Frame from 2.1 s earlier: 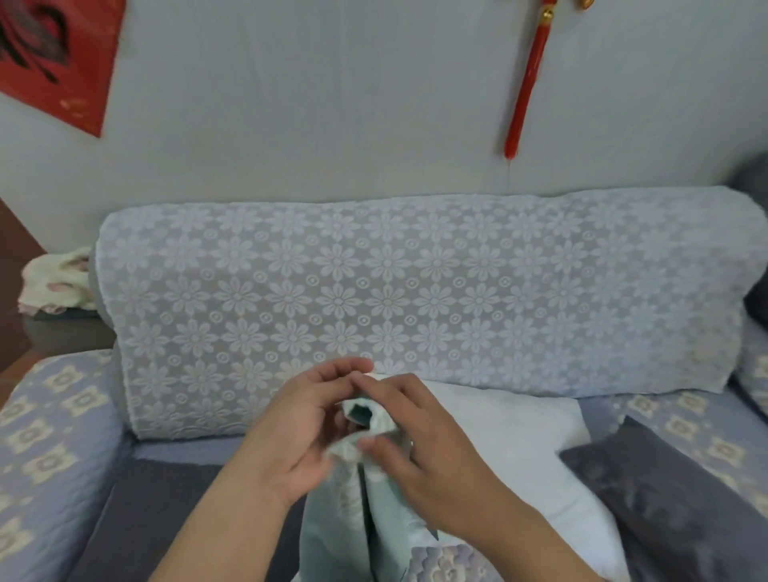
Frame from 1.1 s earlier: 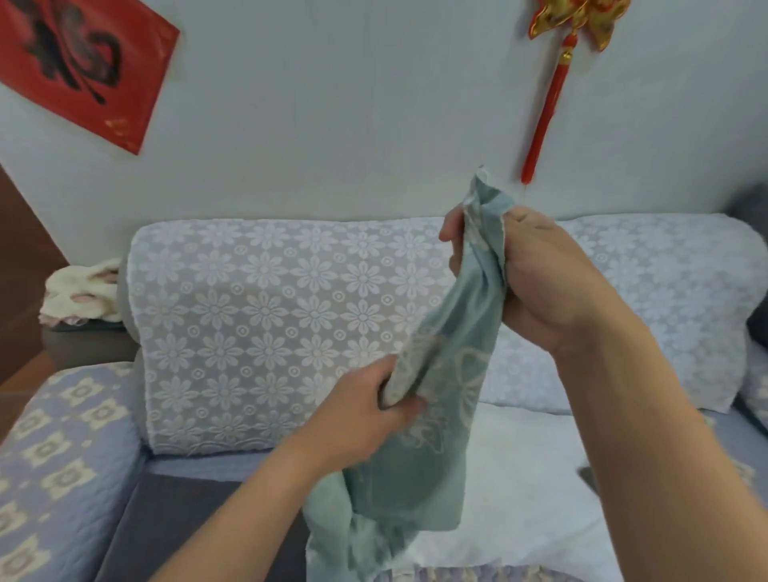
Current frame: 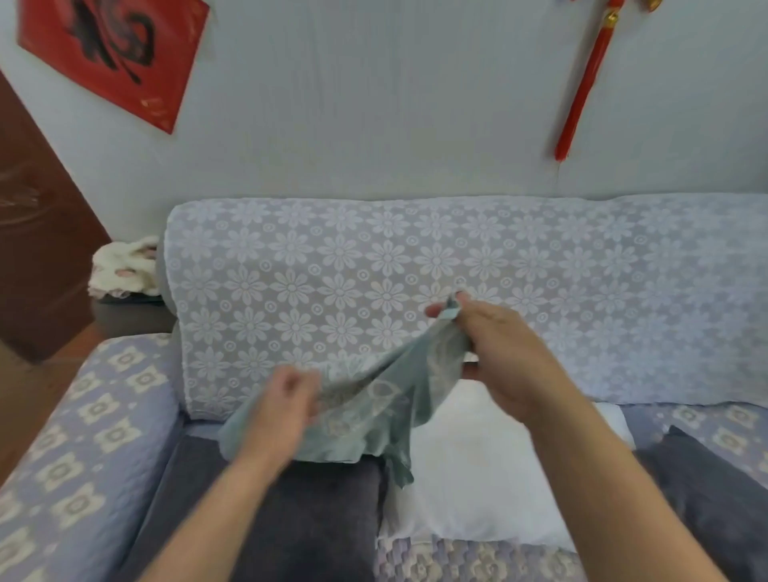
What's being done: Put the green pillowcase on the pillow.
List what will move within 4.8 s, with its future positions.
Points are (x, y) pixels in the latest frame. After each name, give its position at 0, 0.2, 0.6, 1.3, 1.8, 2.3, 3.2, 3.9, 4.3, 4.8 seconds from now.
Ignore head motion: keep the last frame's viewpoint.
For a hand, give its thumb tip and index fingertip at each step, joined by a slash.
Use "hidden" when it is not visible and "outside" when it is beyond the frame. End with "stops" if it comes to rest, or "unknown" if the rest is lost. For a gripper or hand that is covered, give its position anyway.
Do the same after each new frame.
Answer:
green patterned pillowcase: (372, 402) (387, 394) (395, 357) (353, 334) (354, 331) (593, 197) (427, 428) (367, 317) (377, 500) (402, 524)
left hand: (318, 374)/(311, 383) (410, 410)/(389, 373) (381, 393)/(366, 407) (215, 270)/(227, 257) (233, 230)/(218, 226) (385, 60)/(383, 71) (246, 393)/(263, 384) (226, 51)/(240, 47) (406, 429)/(404, 390) outside/(253, 570)
right hand: (456, 295)/(426, 319) (404, 288)/(369, 308) (487, 185)/(440, 187) (558, 165)/(519, 187) (522, 172)/(500, 200) outside (486, 454)/(514, 492) (561, 221)/(505, 220) (548, 450)/(540, 444) outside

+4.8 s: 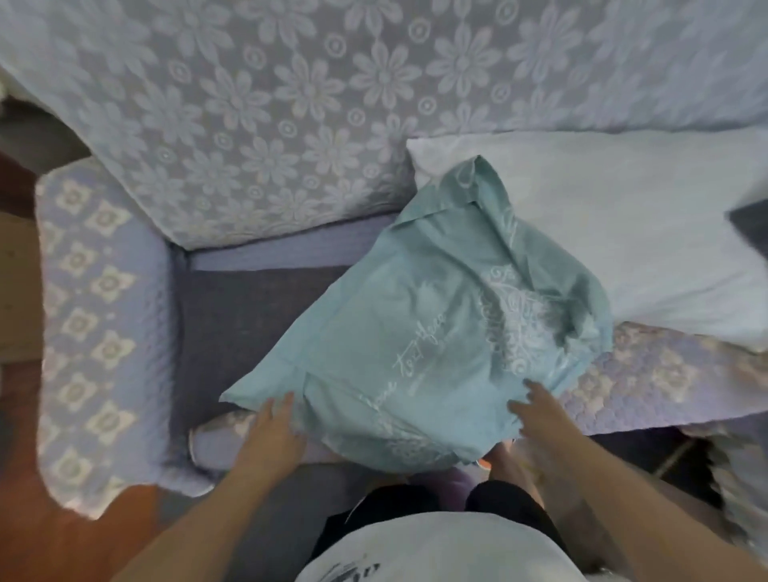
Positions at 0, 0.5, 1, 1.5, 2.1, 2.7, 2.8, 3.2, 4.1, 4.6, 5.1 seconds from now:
green patterned pillowcase: (438, 330) (427, 329) (452, 324) (355, 308) (145, 270) (286, 382) (266, 376) (252, 379) (216, 393) (225, 383) (236, 362)
left hand: (300, 429)/(285, 391) (308, 377)/(308, 343) (315, 392)/(311, 405) (78, 290)/(87, 319) outside (247, 481)/(201, 448) (321, 457)/(276, 396) (188, 401)/(210, 395) (57, 381)/(69, 376) (103, 373)/(100, 377) (130, 392)/(112, 396)
right hand: (509, 408)/(526, 385) (480, 440)/(479, 428) (379, 386)/(400, 353) (586, 343)/(603, 255) (325, 183)/(325, 89) (405, 397)/(393, 362) (350, 411)/(338, 387) (289, 392)/(267, 395) (172, 410)/(210, 360) (150, 314)/(132, 306) (170, 305)/(156, 312)

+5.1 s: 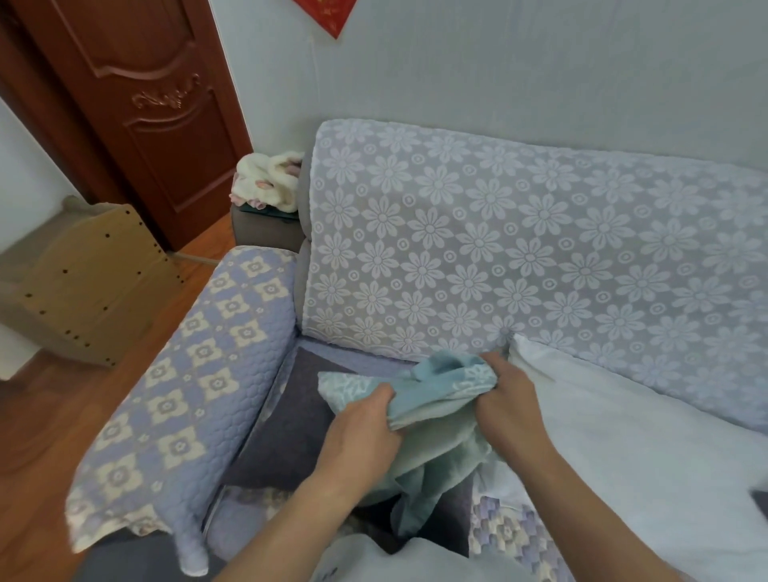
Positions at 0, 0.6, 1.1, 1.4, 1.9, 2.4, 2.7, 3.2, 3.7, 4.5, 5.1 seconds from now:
green patterned pillowcase: (420, 432) (431, 434) (423, 439) (409, 441) (396, 449) (414, 442) (420, 455) (451, 481) (467, 472) (547, 472) (563, 513)
left hand: (404, 417)/(398, 414) (400, 424)/(388, 418) (385, 408)/(394, 405) (373, 400)/(369, 403) (358, 400)/(369, 388) (396, 440)/(407, 419) (434, 484)/(455, 458) (461, 426)/(478, 440) (465, 440)/(463, 443) (583, 476)/(553, 473) (523, 507)/(520, 513)
right hand: (479, 379)/(465, 379) (481, 395)/(464, 383) (470, 403)/(460, 400) (448, 410)/(423, 401) (414, 423)/(414, 432) (437, 385)/(428, 388) (424, 408)/(415, 411) (462, 441)/(455, 424) (610, 429)/(610, 428) (568, 425)/(560, 366) (628, 558)/(585, 522)

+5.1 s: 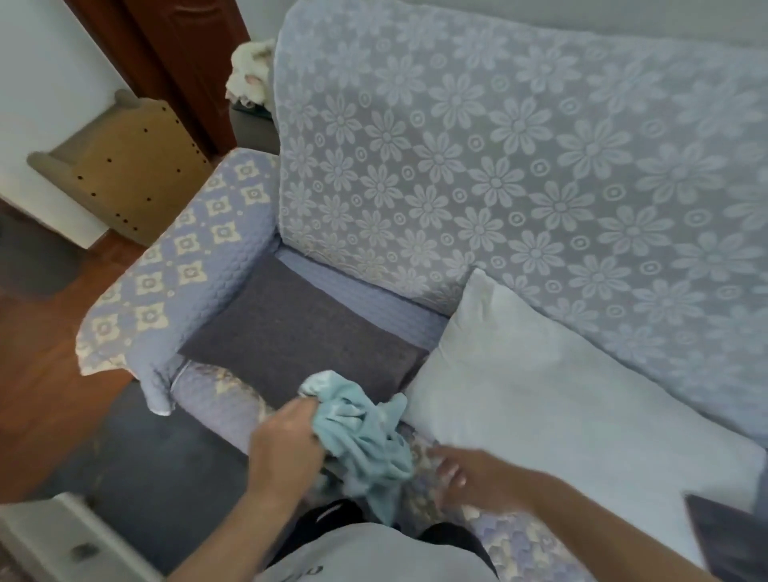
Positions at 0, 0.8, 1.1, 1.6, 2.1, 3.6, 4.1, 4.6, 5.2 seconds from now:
green patterned pillowcase: (360, 438) (306, 490) (322, 444) (359, 455) (360, 458) (399, 454) (406, 456) (418, 457) (491, 474)
white pillow: (576, 420) (520, 428) (550, 446) (573, 487) (576, 482) (576, 482) (576, 482) (587, 480) (596, 480)
left hand: (315, 420)/(316, 426) (307, 497)/(310, 498) (309, 386)/(330, 397) (371, 416)/(387, 432) (406, 498)/(406, 482) (460, 445)/(442, 423) (435, 439)/(429, 424) (434, 495)/(448, 461) (457, 445)/(474, 429)
right hand: (437, 499)/(426, 459) (473, 363)/(494, 341) (521, 419)/(517, 397) (510, 509)/(486, 479) (495, 497)/(469, 455) (478, 460)/(469, 434) (444, 435)/(443, 438) (452, 403)/(446, 422) (577, 498)/(571, 486)

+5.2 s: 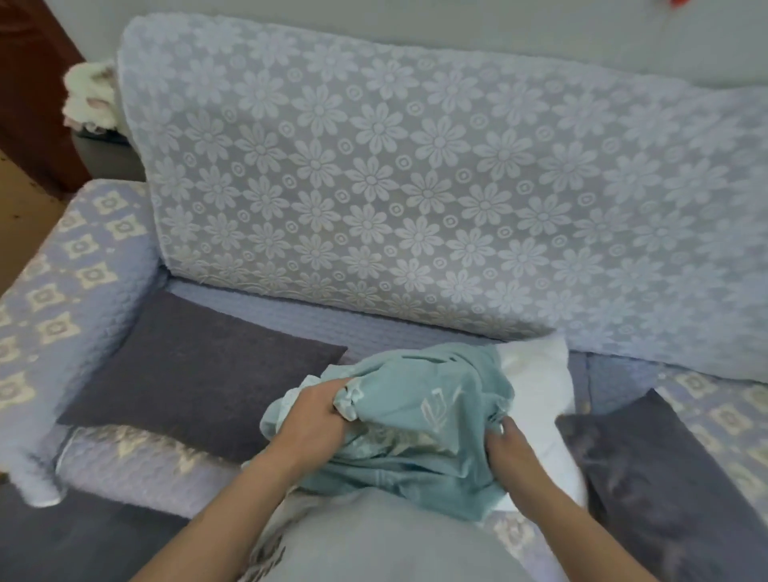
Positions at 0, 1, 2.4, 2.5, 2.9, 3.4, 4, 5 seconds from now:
green patterned pillowcase: (408, 426) (408, 443) (401, 321) (397, 301) (424, 255) (413, 293) (407, 258) (420, 248)
white pillow: (504, 414) (486, 433) (452, 370) (443, 361) (462, 327) (441, 325) (465, 338) (427, 373)
left hand: (368, 405)/(381, 388) (276, 420)/(281, 416) (285, 408)/(274, 381) (274, 373)/(279, 360) (343, 416)/(349, 396) (316, 262)/(323, 273) (160, 273)/(180, 272) (229, 266)/(226, 255)
right hand: (481, 425)/(476, 417) (461, 420)/(465, 410) (486, 213)/(485, 209) (491, 192)/(490, 187) (517, 86)/(515, 82) (517, 165)/(509, 142) (546, 152)/(548, 153) (555, 116)/(529, 113)

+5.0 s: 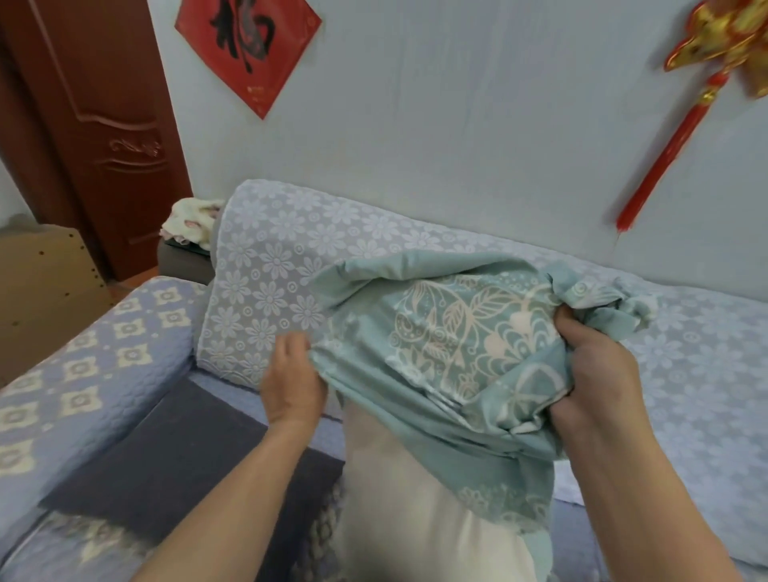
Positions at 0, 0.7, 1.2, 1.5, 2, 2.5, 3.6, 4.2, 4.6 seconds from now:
green patterned pillowcase: (462, 366) (462, 382) (487, 395) (525, 401) (528, 435) (554, 428) (311, 528) (296, 532) (319, 517)
white pillow: (444, 486) (494, 496) (474, 455) (516, 479) (544, 551) (573, 550) (443, 573) stops
left hand: (306, 360)/(307, 352) (363, 534)/(377, 494) (374, 312)/(382, 346) (353, 259)/(353, 262) (391, 395)/(406, 389) (413, 467)/(410, 456) (254, 528)/(228, 500) (227, 477)/(225, 487) (269, 471)/(263, 482)
right hand: (551, 302)/(536, 296) (561, 278)/(528, 278) (612, 320)/(609, 307) (661, 346)/(663, 332) (676, 338)/(671, 323) (665, 319)/(670, 323) (237, 580)/(234, 578) (348, 466)/(363, 479) (389, 474)/(391, 487)

